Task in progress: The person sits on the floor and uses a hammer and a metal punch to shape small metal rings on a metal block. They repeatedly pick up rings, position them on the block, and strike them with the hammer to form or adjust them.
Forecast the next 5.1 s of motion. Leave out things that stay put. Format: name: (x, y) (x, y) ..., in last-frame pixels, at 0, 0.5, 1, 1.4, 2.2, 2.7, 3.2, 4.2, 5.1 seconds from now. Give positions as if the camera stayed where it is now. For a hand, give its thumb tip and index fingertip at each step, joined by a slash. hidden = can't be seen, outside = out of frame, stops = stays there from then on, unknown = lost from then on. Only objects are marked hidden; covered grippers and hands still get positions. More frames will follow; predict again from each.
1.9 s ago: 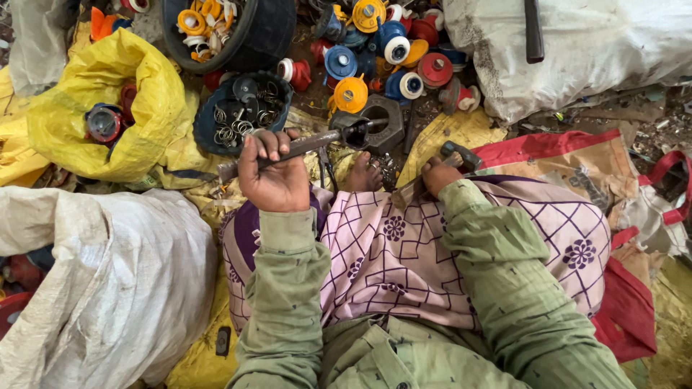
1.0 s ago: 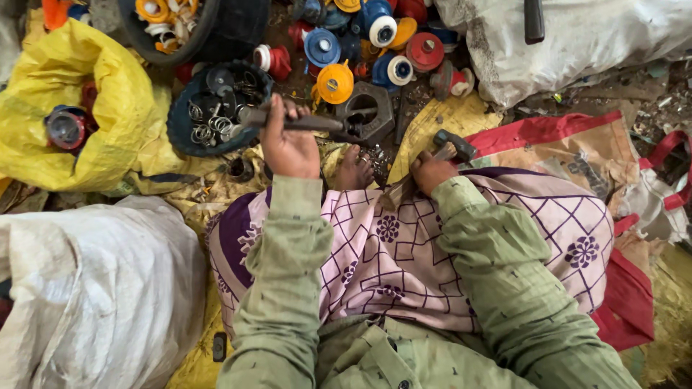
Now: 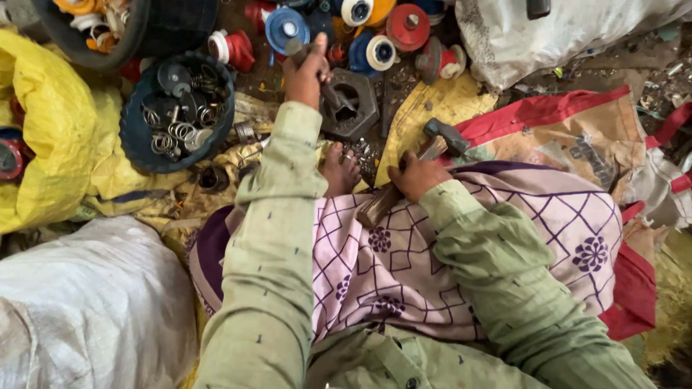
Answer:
steel punch: (319, 79) (325, 61) (342, 56) (348, 62) (360, 65) (366, 64) (372, 69) (233, 176) (251, 174)
wooden-handled hammer: (413, 173) (434, 160) (437, 141) outside outside (518, 73) (512, 94) (473, 151) (410, 172)
dark metal sleeve ring: (344, 108) hidden hidden hidden hidden hidden hidden (271, 158) (284, 165)
left hand: (320, 39)/(319, 66) (342, 44)/(341, 60) (354, 49)/(354, 51) (358, 58)/(356, 55) (368, 60)/(363, 58) (375, 62)/(369, 62) (378, 64)/(377, 65) (190, 170)/(210, 187) (212, 164)/(228, 182)
right hand: (391, 170)/(408, 161) (434, 144)/(432, 132) (424, 155)/(433, 130) (394, 35)/outside (369, 88)/(385, 50) (424, 75)/outside (482, 66)/(493, 26) (467, 126)/(465, 130) (442, 173)/(445, 174)

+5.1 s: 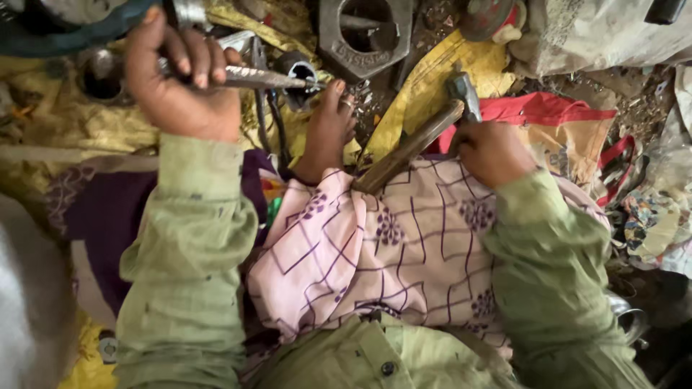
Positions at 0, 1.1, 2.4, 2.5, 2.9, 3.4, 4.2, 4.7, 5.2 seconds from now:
steel punch: (232, 76) (199, 90) (185, 106) (191, 104) (215, 100) (222, 103) (237, 95) stops
dark metal sleeve ring: (299, 82) (262, 100) (256, 114) (268, 111) (288, 104) (294, 106) (313, 101) (314, 99) (319, 97)
small metal ring: hidden hidden hidden hidden hidden hidden (460, 97) (417, 47) (449, 43)
left hand: (151, 25)/(177, 74) (123, 36)/(153, 78) (107, 55)/(144, 96) (109, 54)/(147, 96) (125, 46)/(159, 88) (136, 50)/(167, 94) (158, 42)/(179, 86) (163, 38)/(185, 85) (165, 42)/(185, 85)
right hand: (459, 151)/(456, 151) (431, 140)/(441, 135) (434, 137)/(430, 135) (434, 137)/(428, 136) (428, 137)/(417, 136) (441, 139)/(426, 137) (441, 108)/(452, 92) (405, 48)/(421, 30) (475, 28)/(463, 16)

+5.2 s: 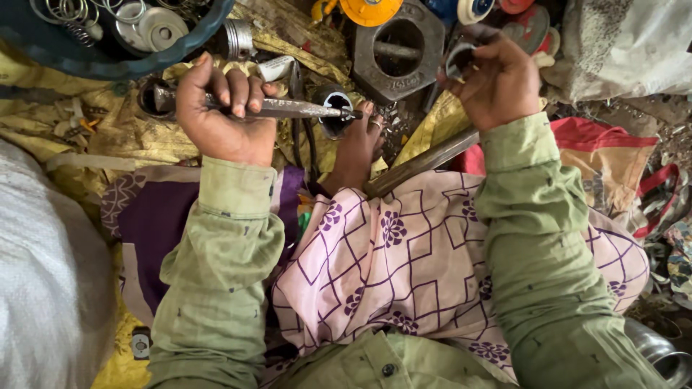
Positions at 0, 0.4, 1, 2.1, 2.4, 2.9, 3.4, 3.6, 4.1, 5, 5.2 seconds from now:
steel punch: (259, 107) (262, 104) (285, 79) (299, 81) (253, 61) (240, 51) (250, 35) (272, 50) (227, 40) (250, 48) (257, 43)
dark metal sleeve ring: (336, 111) (339, 110) (352, 83) (355, 78) (333, 40) (328, 24) (325, 12) (334, 41) (309, 11) (318, 33) (327, 25)
small metal ring: (462, 61) (459, 83) (459, 84) (458, 84) (455, 87) (455, 82) (450, 89) (445, 81) (444, 85) stops
left hand: (200, 62)/(215, 100) (203, 60)/(221, 99) (224, 48)/(249, 78) (211, 46)/(243, 76) (126, 54)/(184, 84) (117, 48)/(184, 77) (88, 47)/(157, 70) (176, 25)/(218, 48) (86, 44)/(156, 62) (179, 23)/(209, 48) (158, 31)/(205, 54)
right hand: (487, 46)/(475, 35) (463, 43)/(452, 48) (459, 43)/(451, 48) (455, 40)/(449, 44) (453, 44)/(447, 47) (453, 41)/(446, 48) (444, 44)/(436, 53) (440, 44)/(431, 55) (439, 43)/(432, 53) (438, 49)/(433, 58) (433, 50)/(429, 57)

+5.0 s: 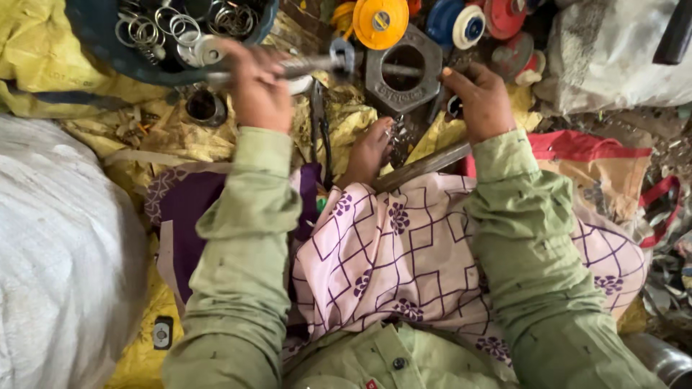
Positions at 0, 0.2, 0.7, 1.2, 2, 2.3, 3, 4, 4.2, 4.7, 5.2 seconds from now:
steel punch: (283, 70) (289, 67) (279, 64) (276, 59) (289, 72) (289, 68) (354, 114) (385, 127) (383, 132) (392, 91) (409, 60)
dark metal sleeve ring: (342, 58) (349, 53) (345, 39) (340, 42) (332, 70) (340, 52) (348, 84) (351, 99) (355, 99) (343, 42) (379, 37)
small metal ring: (455, 106) (450, 107) (451, 109) (449, 109) (450, 106) (424, 108) (391, 85) (427, 125) (394, 118) (301, 100) (293, 102)
left hand: (228, 50)/(250, 70) (210, 56)/(246, 75) (217, 51)/(234, 62) (176, 61)/(221, 74) (266, 47)/(284, 73) (196, 73)/(234, 90) (382, 126)/(356, 92) (424, 165)/(403, 144) (416, 164)/(403, 158) (283, 77)/(292, 76) (271, 79)/(278, 76)
right hand: (447, 72)/(443, 81) (442, 73)/(439, 79) (441, 73)/(440, 80) (440, 74)/(441, 81) (440, 75)/(444, 82) (422, 80)/(421, 87) (388, 108)/(395, 65) (434, 108)/(415, 111) (421, 118)/(413, 117) (409, 131)/(419, 98) (424, 91)/(450, 79)

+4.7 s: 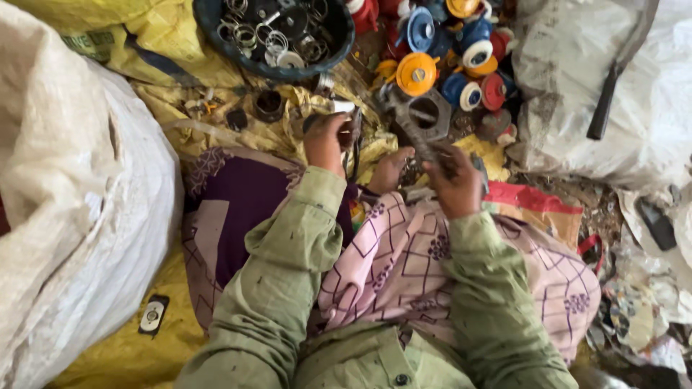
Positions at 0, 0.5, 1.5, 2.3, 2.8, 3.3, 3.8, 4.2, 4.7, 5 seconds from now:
steel punch: (416, 135) (418, 130) (424, 117) (418, 127) (413, 142) (417, 112) (420, 120) (407, 135) (380, 156) (376, 169)
dark metal sleeve ring: (390, 98) (399, 111) (411, 97) (396, 104) (388, 118) (402, 90) (397, 83) (381, 107) (356, 126) (355, 133)
left hand: (339, 114)/(344, 116) (329, 114)/(333, 114) (340, 120)/(344, 119) (338, 119)/(344, 121) (341, 121)/(346, 121) (344, 121)/(350, 121) (344, 123)/(349, 123) (342, 122)/(346, 122) (312, 102)/(358, 105) (307, 97)/(361, 110)
right hand: (425, 164)/(434, 144) (427, 152)/(445, 149) (428, 143)/(446, 141) (424, 151)/(443, 155) (415, 157)/(433, 155) (422, 146)/(437, 145) (428, 149)/(443, 145) (416, 156)/(437, 167) (408, 182)/(413, 206) (397, 201)/(395, 214)

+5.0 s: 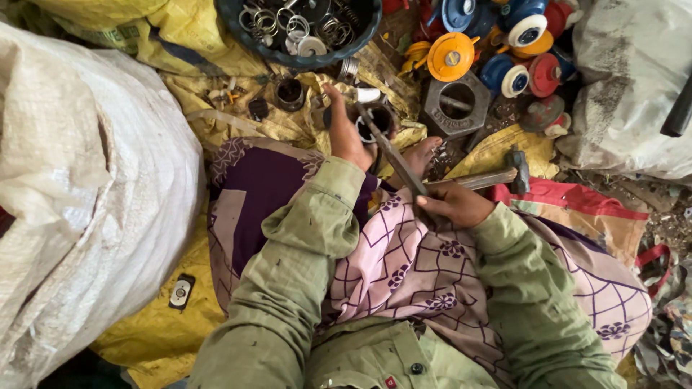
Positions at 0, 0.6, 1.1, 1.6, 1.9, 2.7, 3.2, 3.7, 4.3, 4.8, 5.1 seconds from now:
steel punch: (397, 162) (389, 159) (393, 163) (388, 161) (389, 155) (386, 159) (382, 160) (451, 120) (461, 115) (450, 125) (448, 123)
dark metal sleeve ring: (374, 123) (370, 121) (374, 124) (374, 121) (374, 120) (370, 122) (369, 126) (420, 76) (444, 80) (416, 88) (418, 91)
left hand: (323, 84)/(382, 97) (318, 91)/(332, 86) (316, 82)/(376, 99) (322, 88)/(341, 87) (321, 89)/(333, 86) (315, 90)/(330, 90) (316, 94)/(331, 97) (302, 93)/(347, 92) (310, 101)/(346, 100) (318, 101)/(354, 104) (334, 103)/(358, 104)
right hand: (417, 198)/(415, 210) (395, 193)/(408, 196) (402, 197)/(407, 212) (397, 197)/(422, 219) (396, 189)/(413, 189) (404, 186)/(417, 214) (394, 197)/(402, 215) (454, 147)/(472, 142) (456, 141)/(476, 137) (455, 142)/(478, 147) (450, 151)/(471, 146)

